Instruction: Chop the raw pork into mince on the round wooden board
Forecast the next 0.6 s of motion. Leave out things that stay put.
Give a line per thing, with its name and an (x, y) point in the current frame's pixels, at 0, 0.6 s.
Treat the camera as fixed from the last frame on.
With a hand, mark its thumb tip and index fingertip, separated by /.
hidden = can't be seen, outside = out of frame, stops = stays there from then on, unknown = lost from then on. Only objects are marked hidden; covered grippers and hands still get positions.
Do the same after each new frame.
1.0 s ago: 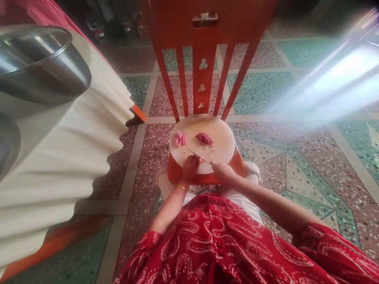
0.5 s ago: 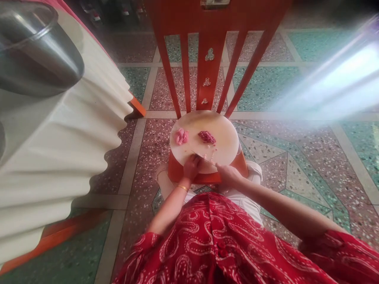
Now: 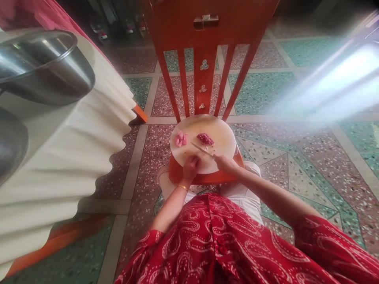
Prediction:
kitchen knife: (204, 150) (214, 157)
left hand: (199, 161)/(201, 159) (189, 145)/(191, 147)
right hand: (219, 163)/(213, 159) (223, 167)/(221, 165)

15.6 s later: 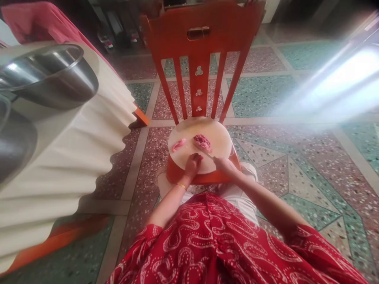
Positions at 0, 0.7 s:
right hand: (217, 163)/(215, 163) (209, 163)/(204, 158)

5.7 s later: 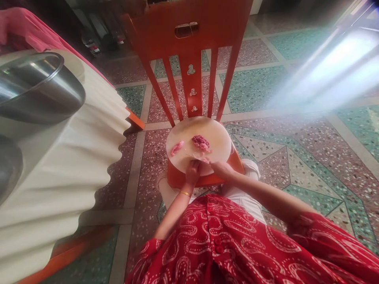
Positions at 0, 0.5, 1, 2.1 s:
kitchen knife: (203, 160) (198, 159) (194, 159) (197, 162)

